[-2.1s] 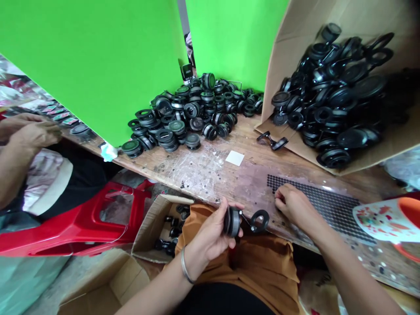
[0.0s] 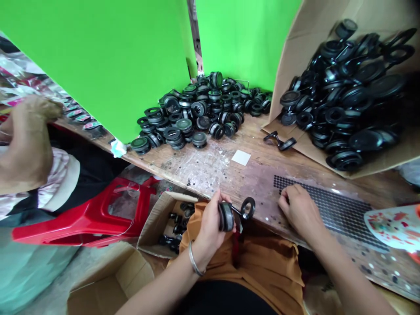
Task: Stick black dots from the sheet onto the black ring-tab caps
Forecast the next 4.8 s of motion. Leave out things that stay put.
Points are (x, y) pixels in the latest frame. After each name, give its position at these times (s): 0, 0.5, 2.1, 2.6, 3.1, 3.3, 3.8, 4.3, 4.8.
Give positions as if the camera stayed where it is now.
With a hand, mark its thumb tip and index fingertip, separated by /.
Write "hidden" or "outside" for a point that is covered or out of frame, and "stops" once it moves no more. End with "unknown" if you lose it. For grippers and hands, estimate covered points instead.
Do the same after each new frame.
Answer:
black ring-tab cap: (228, 216) (229, 218) (223, 250) (189, 243) (171, 239) hidden hidden hidden hidden
black ring-tab cap: (286, 144) (286, 144) (286, 144) (284, 144) (283, 149) (261, 177) (239, 207) (228, 210) (228, 223)
left hand: (221, 188)/(228, 202) (219, 191)/(227, 204) (225, 217)/(247, 226) unknown
right hand: (283, 196)/(282, 199) (248, 216)/(245, 218) (218, 222)/(212, 210) (277, 148)/(285, 133) (277, 153)/(284, 148) (260, 182)/(263, 176) (277, 198)/(272, 197) (283, 193)/(281, 195) (252, 209)/(252, 213)

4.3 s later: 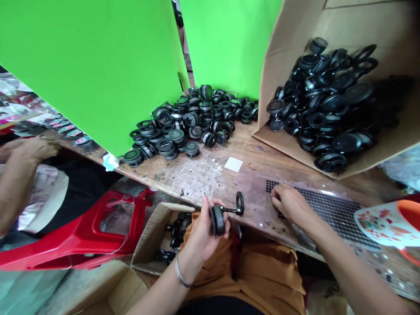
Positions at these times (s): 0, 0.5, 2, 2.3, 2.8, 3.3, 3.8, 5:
black ring-tab cap: (219, 220) (218, 233) (222, 226) (219, 226) (219, 231) (217, 223) (223, 228) (211, 220)
left hand: (208, 194)/(221, 206) (217, 201)/(227, 216) (217, 197)/(227, 212) (212, 198)/(223, 211) (211, 202)/(221, 216) unknown
right hand: (276, 197)/(274, 200) (244, 216)/(244, 221) (276, 195)/(276, 198) (264, 203)/(264, 206) (244, 220)/(241, 224) (246, 229)/(231, 220) (244, 219)/(245, 198) (270, 191)/(269, 195)

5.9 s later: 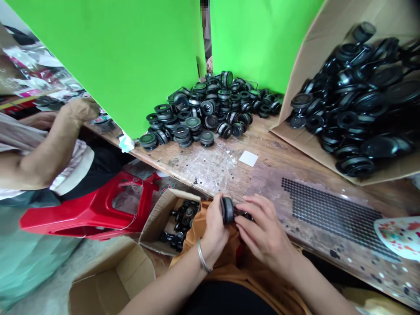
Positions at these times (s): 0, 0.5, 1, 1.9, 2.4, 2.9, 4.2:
black ring-tab cap: (228, 211) (232, 210) (233, 209) (231, 213) (234, 213) (227, 207) (228, 192)
right hand: (244, 226)/(235, 222) (258, 225)/(252, 213) (289, 188)/(285, 192) (255, 210)/(253, 216) (255, 211)/(255, 217) (252, 216)/(244, 208) (221, 185)/(223, 170)

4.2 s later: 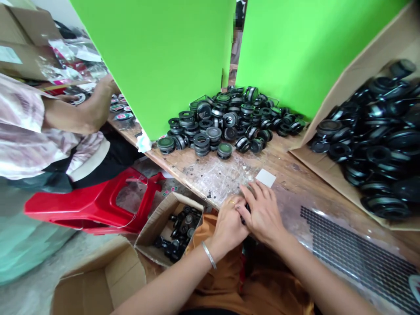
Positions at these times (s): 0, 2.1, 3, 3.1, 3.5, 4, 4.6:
black ring-tab cap: hidden (346, 157) (263, 243) (258, 233) (265, 215) (280, 207) (287, 220)
left hand: (251, 216)/(252, 202) (189, 214)/(185, 210) (282, 258)/(279, 239) (274, 233)/(268, 218) (265, 204)/(269, 207) (273, 186)/(276, 198) (288, 193)/(286, 218)
right hand: (237, 204)/(239, 187) (353, 157)/(348, 162) (294, 240)/(287, 252) (311, 231)/(308, 235) (312, 220)/(306, 222) (310, 220)/(307, 223) (302, 231)/(303, 235)

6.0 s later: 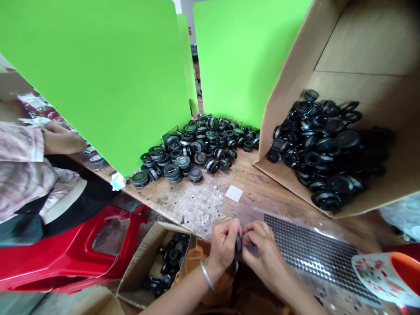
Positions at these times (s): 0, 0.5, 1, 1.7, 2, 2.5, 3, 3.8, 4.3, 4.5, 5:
black ring-tab cap: (238, 243) (239, 235) (236, 229) (240, 237) (235, 231) (254, 223) (238, 230) (235, 232) (240, 238) stops
left hand: (238, 219)/(240, 241) (238, 212)/(240, 232) (233, 208)/(237, 227) (240, 215)/(239, 234) (236, 211)/(237, 226) (264, 233)/(258, 212) (236, 210)/(243, 219) (235, 209)/(241, 223) (239, 214)/(244, 230) (240, 215)/(245, 232) (244, 221)/(246, 230)
right hand: (247, 244)/(246, 250) (268, 240)/(262, 232) (270, 223)/(267, 227) (252, 230)/(251, 233) (251, 228)/(250, 229) (270, 225)/(270, 228) (286, 225)/(282, 229) (270, 220)/(270, 223) (251, 229)/(249, 233) (252, 230)/(251, 234) (260, 241)/(252, 231)

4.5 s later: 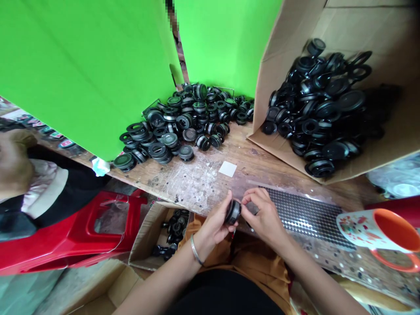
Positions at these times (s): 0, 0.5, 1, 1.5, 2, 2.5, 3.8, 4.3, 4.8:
black ring-tab cap: (233, 212) (230, 213) (228, 208) (228, 209) (230, 211) (227, 207) hidden (151, 257) hidden
left hand: (232, 190)/(237, 206) (236, 196)/(238, 204) (226, 187)/(230, 198) (223, 187)/(228, 197) (224, 189)/(230, 199) (222, 185)/(227, 196) unknown
right hand: (244, 204)/(243, 207) (252, 213)/(244, 205) (264, 194)/(262, 198) (250, 205)/(250, 209) (246, 209)/(242, 210) (246, 220)/(236, 207) (217, 220)/(210, 213) (249, 199)/(247, 196) (309, 172)/(321, 163)

